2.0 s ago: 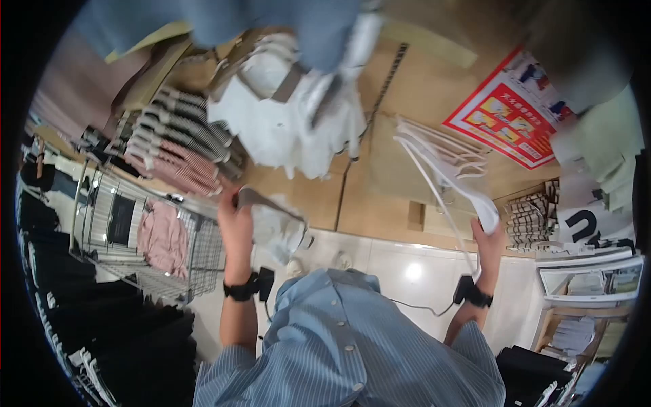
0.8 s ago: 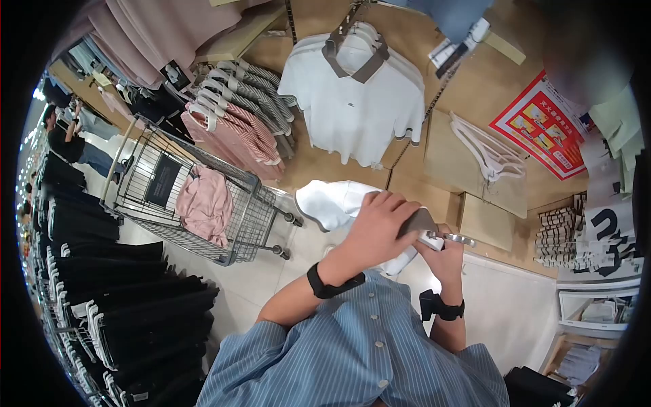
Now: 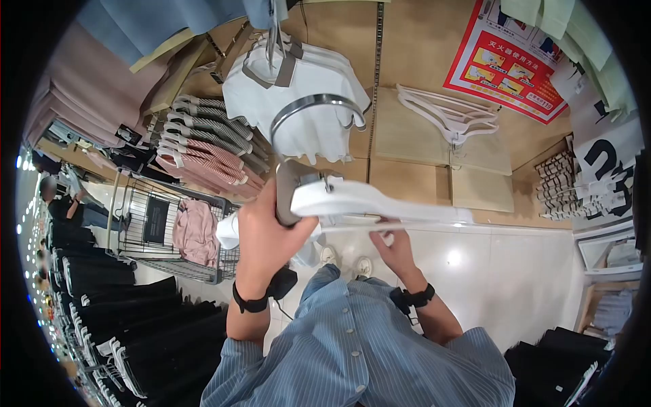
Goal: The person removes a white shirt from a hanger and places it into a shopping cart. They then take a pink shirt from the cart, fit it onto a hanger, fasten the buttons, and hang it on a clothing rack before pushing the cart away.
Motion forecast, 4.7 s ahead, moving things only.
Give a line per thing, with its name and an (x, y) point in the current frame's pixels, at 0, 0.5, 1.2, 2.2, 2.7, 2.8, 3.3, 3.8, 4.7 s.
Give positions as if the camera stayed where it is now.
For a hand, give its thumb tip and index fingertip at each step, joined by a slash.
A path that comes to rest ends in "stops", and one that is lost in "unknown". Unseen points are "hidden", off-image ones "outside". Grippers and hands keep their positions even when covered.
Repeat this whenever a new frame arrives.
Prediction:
white polo shirt with brown collar: (290, 219) (340, 242) (370, 233) (364, 242) (318, 216) (299, 203) (241, 143) (244, 133) (264, 151)
white plastic hanger: (331, 198) (308, 207) (305, 215) (369, 223) (328, 181) (311, 169) (265, 115) (280, 119) (283, 118)
left hand: (314, 211)/(293, 187) (299, 222)/(286, 205) (303, 221)/(299, 205) (342, 230)/(341, 207) (292, 208)/(280, 187) (272, 194)/(257, 177) (231, 155)/(228, 149) (238, 147)/(239, 141) (260, 166)/(261, 164)
right hand: (372, 233)/(378, 222) (418, 213)/(418, 204) (463, 221)/(468, 210) (390, 249)/(406, 228) (340, 200)/(352, 179) (319, 186)/(330, 165) (249, 125)/(262, 109) (264, 125)/(271, 111) (269, 168)/(275, 165)

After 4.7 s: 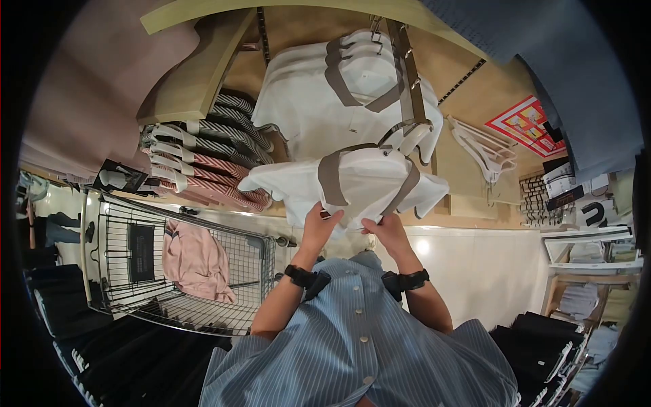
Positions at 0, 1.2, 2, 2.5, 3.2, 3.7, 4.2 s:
white polo shirt with brown collar: (346, 193) (348, 192) (347, 189) (357, 187) (356, 188) (352, 191) (347, 187)
left hand: (342, 213)/(334, 207) (349, 215)/(344, 213) (350, 204)/(342, 196) (355, 204)/(355, 201) (354, 210)/(354, 206) (362, 212)/(359, 200) (340, 208)/(336, 206)
right hand: (365, 221)/(364, 214) (356, 212)/(357, 206) (362, 216)/(360, 215) (363, 211)/(362, 214) (364, 208)/(361, 211) (366, 207)/(365, 211) (373, 231)/(375, 219)

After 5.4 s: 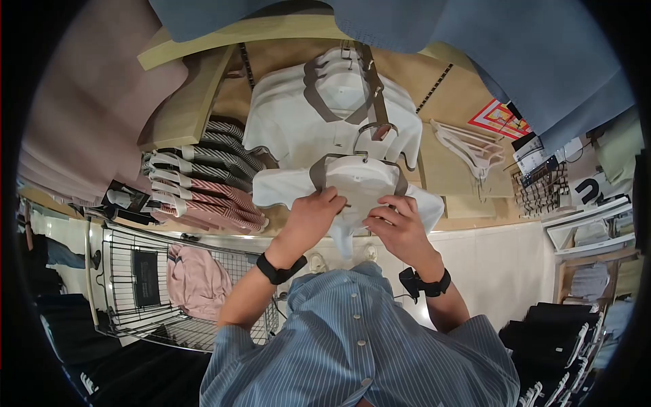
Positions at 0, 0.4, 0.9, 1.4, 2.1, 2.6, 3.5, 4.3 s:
white polo shirt with brown collar: (351, 200) (350, 201) (348, 201) (345, 199) (339, 197) (327, 197) (337, 160) (333, 143)
white plastic hanger: (363, 167) (363, 172) (362, 174) (360, 171) (360, 170) (362, 169) (370, 95) (367, 89)
left hand: (334, 212)/(335, 206) (350, 216)/(353, 209) (355, 222)/(357, 216) (351, 225)/(353, 219) (353, 232)/(348, 219) (347, 229)/(342, 222) (302, 236)/(299, 224) (301, 244)/(299, 235)
right hand: (376, 230)/(372, 224) (370, 226)/(370, 218) (369, 225)/(368, 217) (365, 226)/(366, 218) (364, 226)/(366, 214) (381, 202)/(390, 182) (388, 123)/(391, 111) (390, 125)/(397, 110)

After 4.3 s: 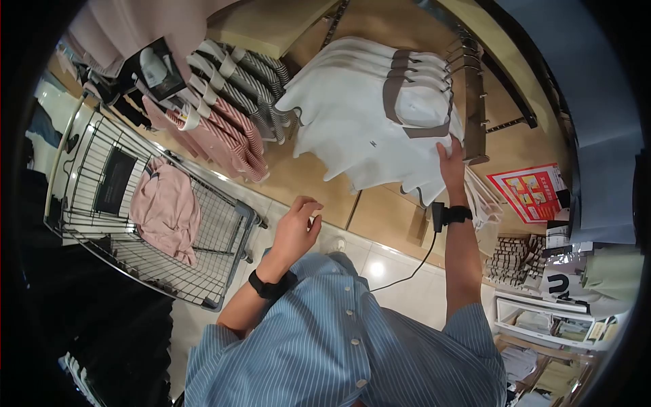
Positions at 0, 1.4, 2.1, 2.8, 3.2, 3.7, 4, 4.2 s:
white polo shirt with brown collar: (368, 132) (368, 147) stops
white plastic hanger: hidden (486, 223) (484, 225) (450, 299) (355, 333) (346, 343) (352, 353) (363, 348)
left hand: (319, 219)/(321, 209) (380, 271)/(377, 267) (377, 288)/(372, 285) (414, 307)/(428, 281) (338, 323)/(341, 314) (327, 341)/(316, 341) (303, 356)/(300, 345) (259, 337)/(249, 326)
right hand: (439, 146)/(450, 137) (476, 245)/(485, 241) (493, 232)/(492, 231) (474, 312)/(478, 311) (390, 355)/(396, 352) (357, 366)/(365, 351) (355, 364)/(360, 356) (365, 358)/(372, 352)

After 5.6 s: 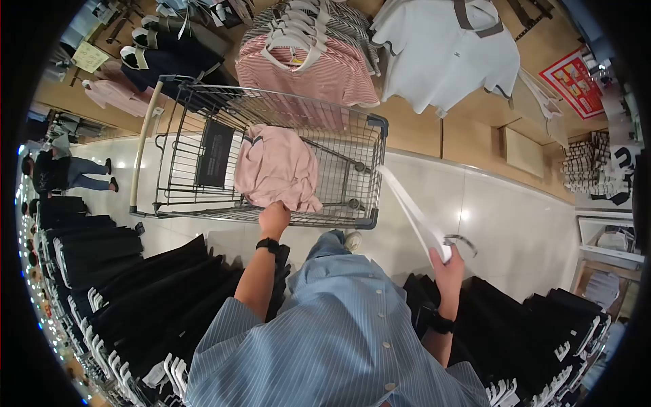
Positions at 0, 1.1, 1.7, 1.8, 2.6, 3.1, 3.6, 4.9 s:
white plastic hanger: (439, 247) (354, 253) (341, 275) (342, 271) (397, 234) (407, 204) (513, 227) (562, 377)
metal shopping cart: (270, 158) (254, 158) stops
pink polo shirt with blue collar: (277, 168) (277, 168) (277, 166) (282, 171) (262, 164) (353, 268) (378, 217) (525, 356)
left hand: (285, 208)/(281, 209) (274, 187)/(272, 185) (271, 196)/(283, 186) (277, 198)/(289, 189) (233, 149)/(242, 142) (383, 273)/(406, 255) (308, 198)/(312, 181) (589, 328)/(595, 318)
right hand: (432, 248)/(440, 245) (349, 257)/(358, 260) (333, 275)/(340, 277) (335, 272)/(342, 273) (386, 241)/(394, 241) (369, 244)/(384, 202) (468, 241)/(485, 222) (553, 373)/(555, 369)

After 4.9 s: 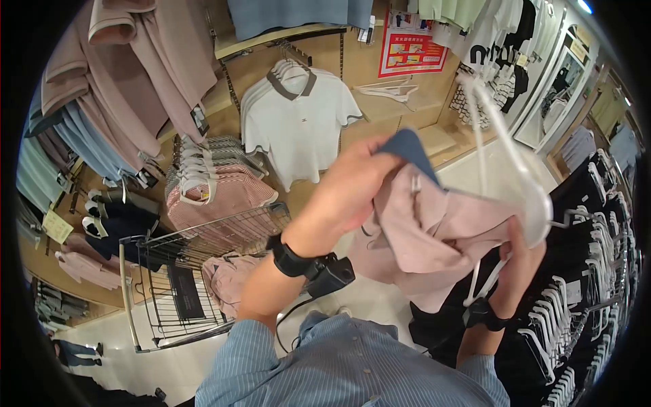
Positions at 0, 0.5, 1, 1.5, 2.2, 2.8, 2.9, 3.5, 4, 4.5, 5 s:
white plastic hanger: (534, 209) (471, 239) (467, 195) (468, 170) (419, 109) (398, 81) (398, 77) (334, 93) (363, 84) (376, 90) (340, 93)
pink polo shirt with blue collar: (432, 234) (401, 219) (387, 183) (411, 147) (380, 137) (349, 120) (355, 119) (372, 114) (374, 102) (387, 111) (361, 119)
left hand: (402, 152)/(412, 142) (368, 170)/(370, 168) (386, 149)/(386, 146) (443, 149)/(442, 133) (414, 111)/(397, 108) (395, 85)/(375, 84) (398, 81)/(379, 79) (339, 95)/(323, 99) (365, 90)/(351, 89) (375, 97)/(362, 90) (328, 115)/(310, 109)
right hand: (515, 218)/(516, 216) (459, 242)/(464, 239) (462, 200)/(466, 199) (463, 177)/(463, 167) (420, 120)/(420, 108) (387, 132)/(378, 120) (381, 126)/(369, 120) (399, 83)/(394, 80) (405, 100)/(405, 94) (404, 97)/(402, 89) (370, 91)/(367, 83)

